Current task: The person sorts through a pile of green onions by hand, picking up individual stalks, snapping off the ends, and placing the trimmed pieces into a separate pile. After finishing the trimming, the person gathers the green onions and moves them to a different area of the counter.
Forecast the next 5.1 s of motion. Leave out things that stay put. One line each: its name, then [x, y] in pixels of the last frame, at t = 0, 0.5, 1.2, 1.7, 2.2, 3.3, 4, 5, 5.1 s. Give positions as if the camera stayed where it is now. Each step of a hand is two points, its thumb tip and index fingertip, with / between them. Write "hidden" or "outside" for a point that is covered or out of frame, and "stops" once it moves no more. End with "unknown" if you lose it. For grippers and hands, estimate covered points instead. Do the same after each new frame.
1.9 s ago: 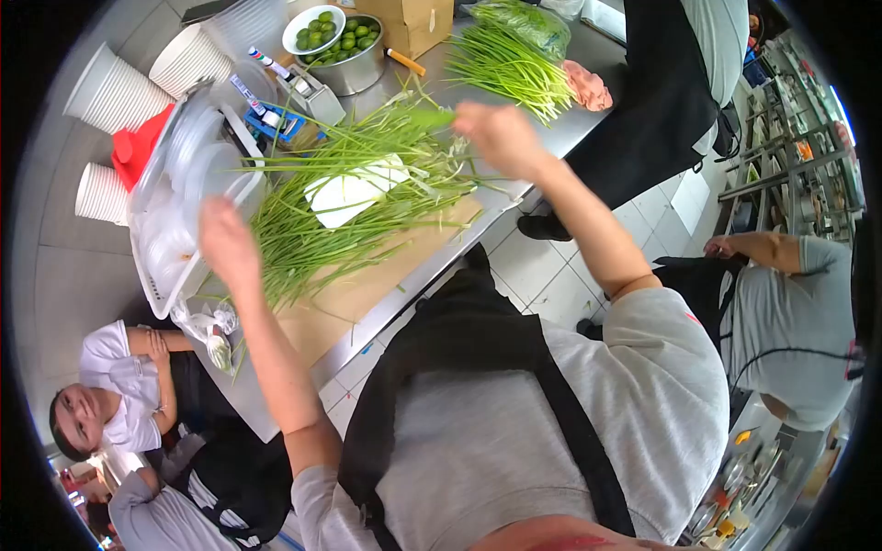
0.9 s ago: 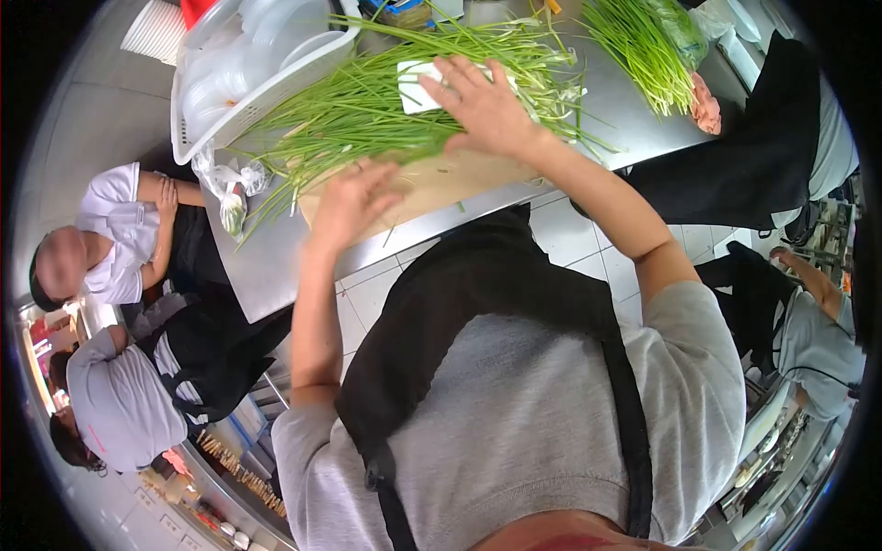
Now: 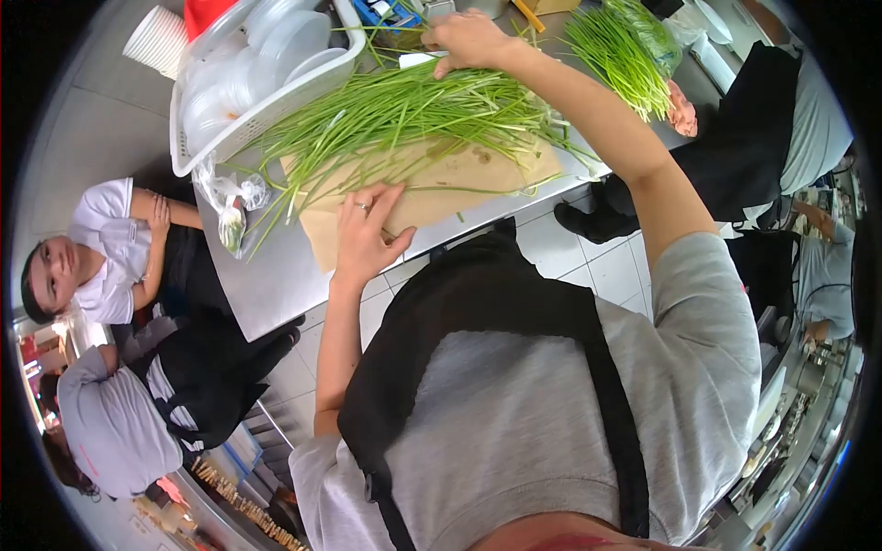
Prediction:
green onion stalk: hidden hidden [469, 57] [443, 58] [418, 91] [383, 91] [371, 95] [415, 108] [425, 104]
green onion stalk: hidden hidden hidden hidden hidden hidden [477, 59] [521, 3] [503, 39]
left hand: [407, 227]/[401, 184] [376, 108]/[378, 86] [376, 95]/[375, 72] [425, 65]/[438, 53] [405, 70]/[410, 63] [424, 103]/[407, 65] [336, 71]/[356, 61] [417, 76]/[444, 71] [424, 75]/[454, 67]
right hand: [440, 71]/[437, 44] [473, 65]/[468, 61] [505, 52]/[504, 47] [499, 63]/[503, 66] [486, 99]/[487, 101] [521, 14]/[517, 10] [506, 72]/[505, 72] [552, 49]/[548, 49] [515, 61]/[515, 60]

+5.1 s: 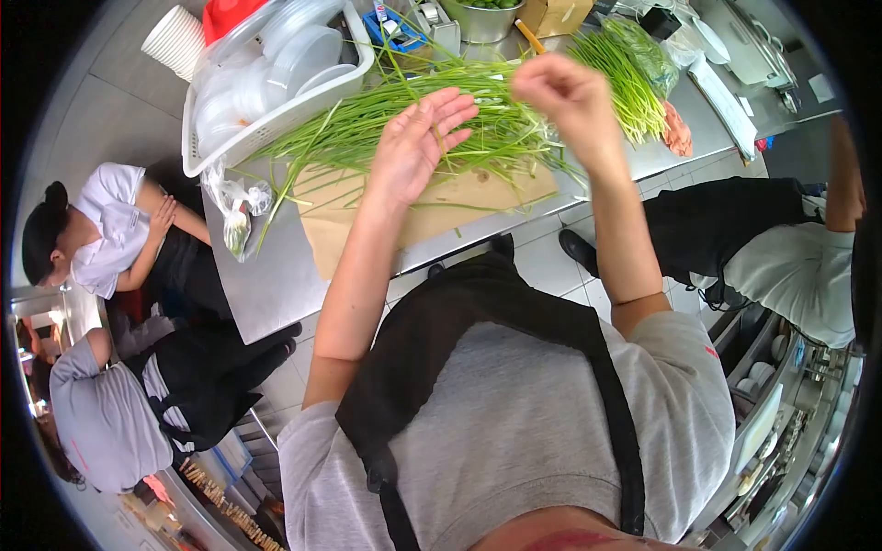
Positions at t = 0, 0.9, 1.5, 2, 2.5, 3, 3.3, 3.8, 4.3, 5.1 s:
green onion stalk: [429, 121] [371, 130] [414, 96] [396, 101] [382, 103] [398, 93] [420, 96] [433, 90] [424, 86] [490, 92]
green onion stalk: [503, 62] [449, 59] [418, 72] [400, 84] [392, 91] [406, 75] [424, 90] [426, 85] [424, 84] [491, 90]
left hand: [429, 94]/[458, 87] [379, 117]/[390, 115] [422, 78]/[435, 73] [410, 85]/[417, 83] [395, 91]/[403, 89] [421, 95]/[430, 89] [407, 81]/[427, 81] [349, 61]/[364, 52] [440, 90]/[436, 78] [448, 100]/[440, 107]
right hand: [513, 82]/[513, 81] [494, 72]/[494, 72] [459, 117]/[461, 113] [460, 104]/[459, 105] [475, 94]/[476, 73] [428, 134]/[428, 109] [467, 128]/[462, 112] [502, 110]/[501, 140] [470, 100]/[465, 122] [531, 122]/[534, 124]

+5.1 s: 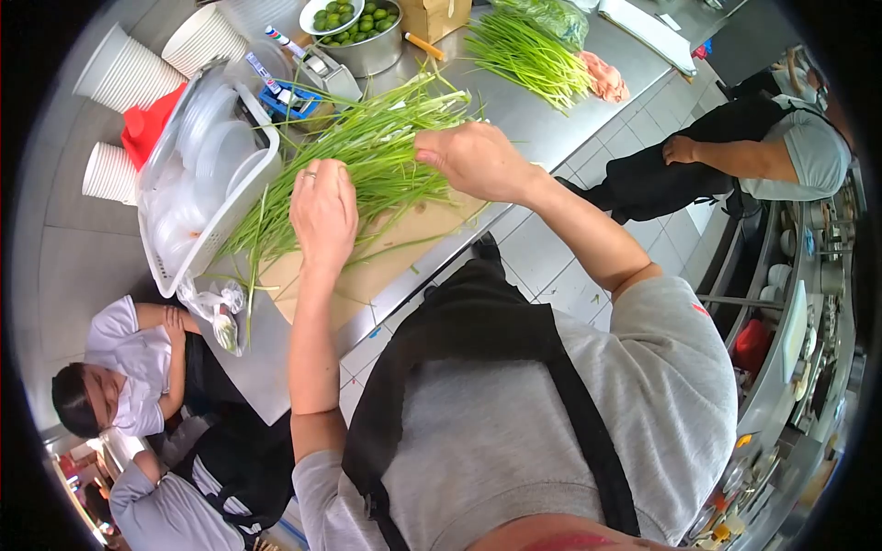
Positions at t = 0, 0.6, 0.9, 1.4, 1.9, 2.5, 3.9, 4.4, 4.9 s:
green onion stalk: [379, 138] [479, 62] hidden hidden hidden hidden hidden hidden hidden
green onion stalk: [379, 135] [478, 59] hidden hidden hidden hidden hidden hidden hidden
green onion stalk: hidden hidden [253, 256] [253, 256] [253, 256] [253, 256] [253, 256] [260, 271] [243, 282]
left hand: [342, 164]/[339, 172] [308, 162]/[314, 155] [311, 241]/[313, 219] [371, 291]/[369, 276] [374, 262]/[355, 232] [311, 245]/[302, 232] [262, 267]/[249, 251] [263, 300]/[259, 295] [263, 280]/[262, 277]
right hand: [428, 150]/[435, 148] [480, 87]/[476, 77] [402, 193]/[393, 189] [387, 162]/[388, 155] [384, 180]/[372, 151] [377, 153]/[359, 143] [348, 137]/[339, 131] [337, 227]/[329, 218] [287, 235]/[292, 232]

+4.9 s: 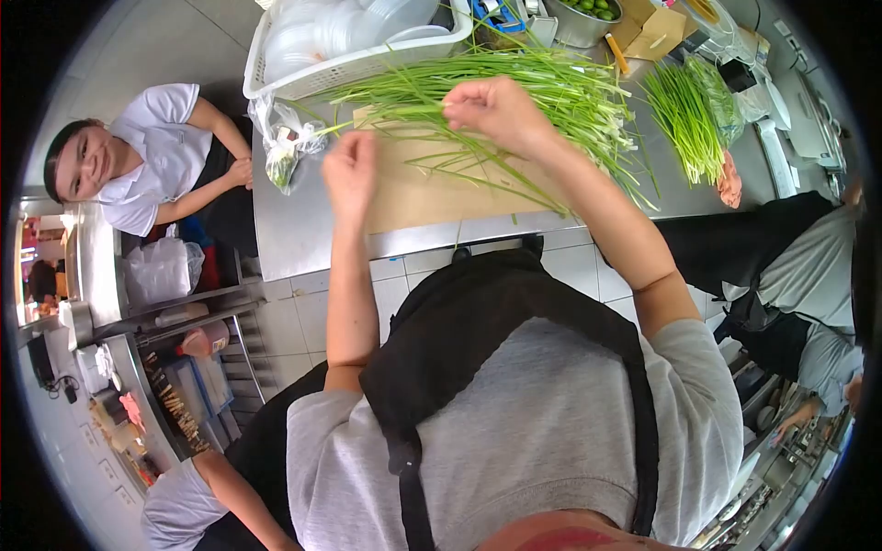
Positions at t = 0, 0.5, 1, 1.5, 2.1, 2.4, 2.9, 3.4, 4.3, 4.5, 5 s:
green onion stalk: [345, 127] [371, 128] [391, 132] [444, 114] [450, 125] [454, 117] [449, 122] [384, 139] [474, 160] [468, 170] [464, 175]
left hand: [375, 134]/[371, 132] [358, 134]/[349, 125] [419, 142]/[417, 147] [443, 128]/[447, 128] [462, 116]/[479, 108] [487, 136]/[503, 140] [476, 145]/[483, 174] [379, 133]/[403, 134] [490, 147]/[491, 142] [485, 161]/[488, 154] [485, 164]/[489, 156]
right hand: [445, 108]/[446, 110] [532, 138]/[534, 136] [437, 160]/[428, 134] [488, 134]/[484, 118] [491, 167]/[506, 170] [503, 126]/[502, 129] [518, 65]/[517, 66] [505, 107]/[505, 105] [579, 123]/[571, 118] [588, 94]/[580, 89] [569, 103]/[560, 99]

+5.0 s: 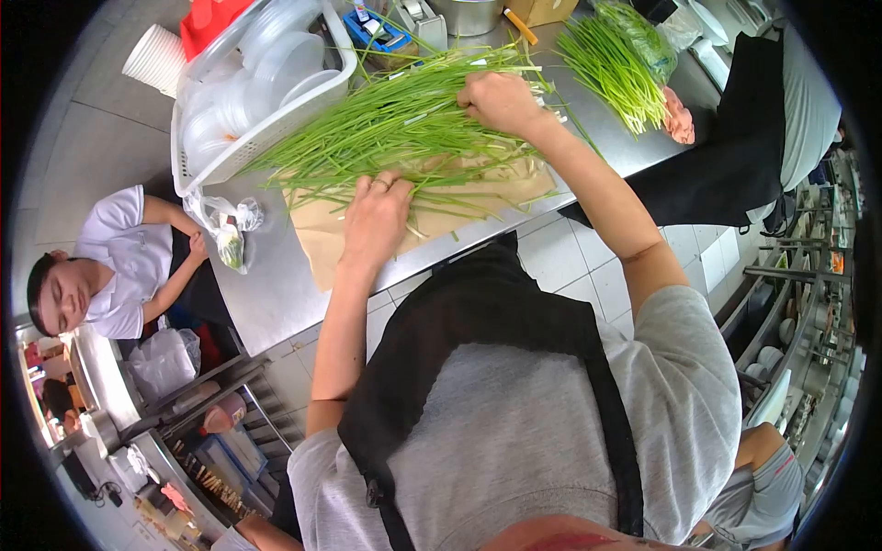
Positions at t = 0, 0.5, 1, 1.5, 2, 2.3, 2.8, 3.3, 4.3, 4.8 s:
green onion stalk: [393, 209] [392, 213] [395, 214] [395, 216] [399, 217] [399, 217] [384, 187] [363, 149] [354, 151] [377, 124]
green onion stalk: hidden hidden hidden hidden hidden [460, 109] [521, 3] [425, 78] [418, 49] [382, 119]
left hand: [406, 195]/[407, 185] [410, 189]/[413, 175] [410, 193]/[419, 177] [413, 206]/[422, 191] [418, 198]/[427, 186] [422, 201]/[428, 189] [418, 204]/[425, 187] [371, 132]/[393, 122] [362, 137]/[371, 123] [380, 113]/[403, 102]
right hand: [475, 101]/[465, 99] [480, 52]/[463, 45] [489, 89]/[479, 84] [511, 117]/[496, 118] [508, 96]/[502, 91] [485, 114]/[482, 107] outside [462, 99]/[466, 98] [465, 44]/[459, 38] [425, 138]/[420, 131]

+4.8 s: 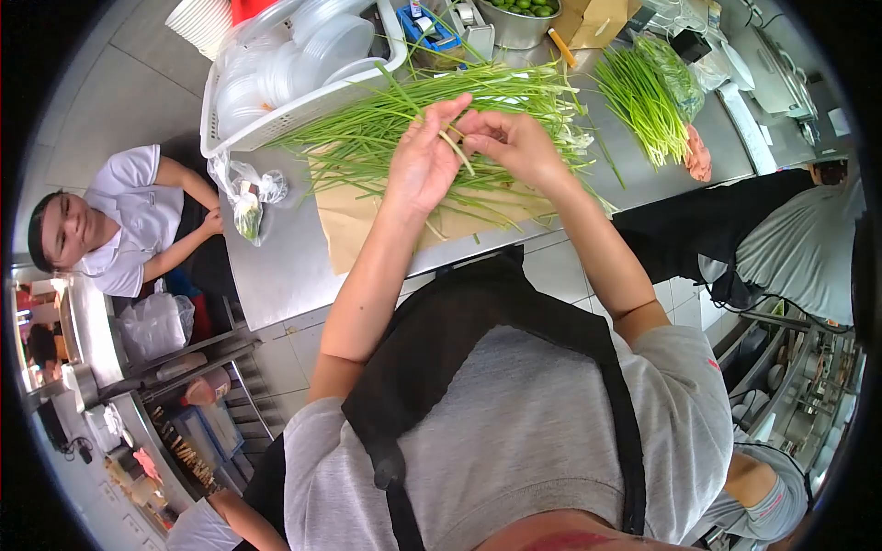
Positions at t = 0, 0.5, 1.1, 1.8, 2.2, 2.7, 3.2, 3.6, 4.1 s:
large pile of green onions: [448, 127] [448, 127] [448, 127] [444, 134] [433, 131] [413, 141] [439, 139] [435, 144] [433, 144]
flat white plastic piece: hidden hidden hidden hidden [459, 75] [452, 117] [469, 119] [457, 137] [449, 139]
green onion stalk: [425, 117] [460, 124] [647, 108] hidden hidden hidden hidden hidden hidden
green onion stalk: [430, 113] [460, 120] [650, 107] hidden hidden hidden hidden hidden hidden
left hand: [431, 107]/[453, 101] [386, 95]/[403, 80] [355, 147]/[353, 153] [438, 227]/[416, 210] [434, 241]/[414, 212] [460, 182]/[444, 127] [457, 197]/[456, 162] stops
right hand: [467, 139]/[462, 132] [492, 138]/[489, 145] [648, 113]/[660, 102] [460, 58]/[486, 54] [480, 98]/[463, 57] [480, 127]/[462, 105] [464, 97]/[466, 69] [488, 140]/[448, 85] [490, 138]/[462, 101]

